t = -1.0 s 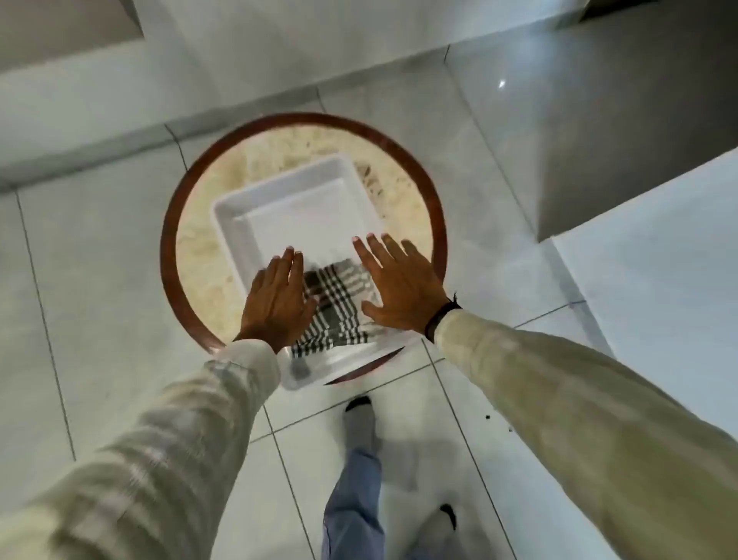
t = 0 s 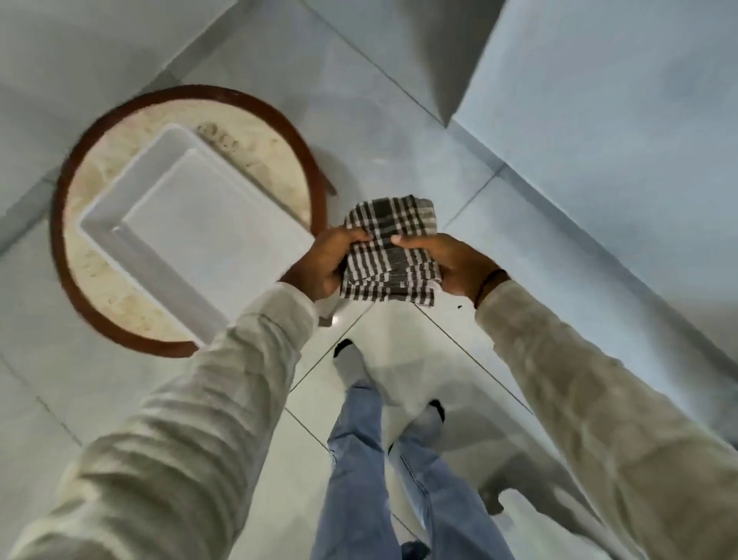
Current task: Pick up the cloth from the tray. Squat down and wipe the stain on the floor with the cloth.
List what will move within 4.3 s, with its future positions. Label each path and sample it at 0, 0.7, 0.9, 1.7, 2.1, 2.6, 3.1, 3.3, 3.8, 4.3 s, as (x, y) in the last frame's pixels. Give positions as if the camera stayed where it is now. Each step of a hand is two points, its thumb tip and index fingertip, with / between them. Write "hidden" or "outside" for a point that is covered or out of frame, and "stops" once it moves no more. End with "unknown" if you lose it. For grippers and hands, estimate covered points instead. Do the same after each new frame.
black and white checkered cloth: (390, 251) (501, 326) (485, 320) (465, 309) (464, 312) (463, 293) (468, 316) (487, 309) (474, 301) (487, 295)
left hand: (371, 243)/(377, 236) (431, 295)/(433, 282) (432, 288)/(432, 269) (418, 281)/(419, 263) stops
right hand: (393, 243)/(387, 240) (500, 335)/(498, 332) (471, 319)/(479, 310) (445, 317)/(456, 303) (444, 319)/(456, 306) (446, 302)/(455, 288) (451, 326)/(462, 312) (469, 311)/(484, 301) (459, 312)/(467, 296) (471, 302)/(481, 290)

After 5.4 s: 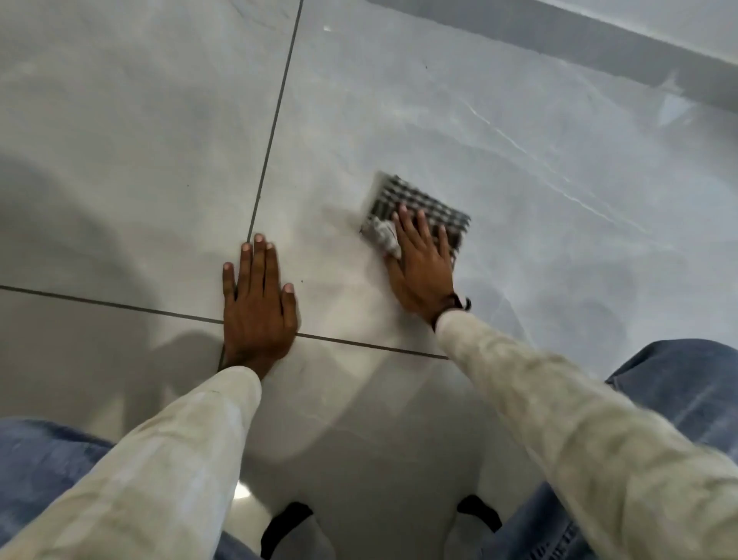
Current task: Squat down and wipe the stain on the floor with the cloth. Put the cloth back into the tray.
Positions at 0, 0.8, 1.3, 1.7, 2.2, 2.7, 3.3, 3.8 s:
black and white checkered cloth: (416, 221) (371, 225) (394, 249) (373, 220) (412, 277) (359, 251) hidden hidden
left hand: (281, 284)/(261, 242) (281, 285)/(260, 242) (281, 286)/(261, 243) (280, 286)/(261, 244) (280, 288)/(264, 249) (231, 236)/(256, 226) unknown
right hand: (390, 255)/(397, 218) (351, 266)/(348, 226) (378, 285)/(374, 248) (353, 259)/(352, 220) (382, 299)/(394, 275) (430, 130)/(376, 181) unknown

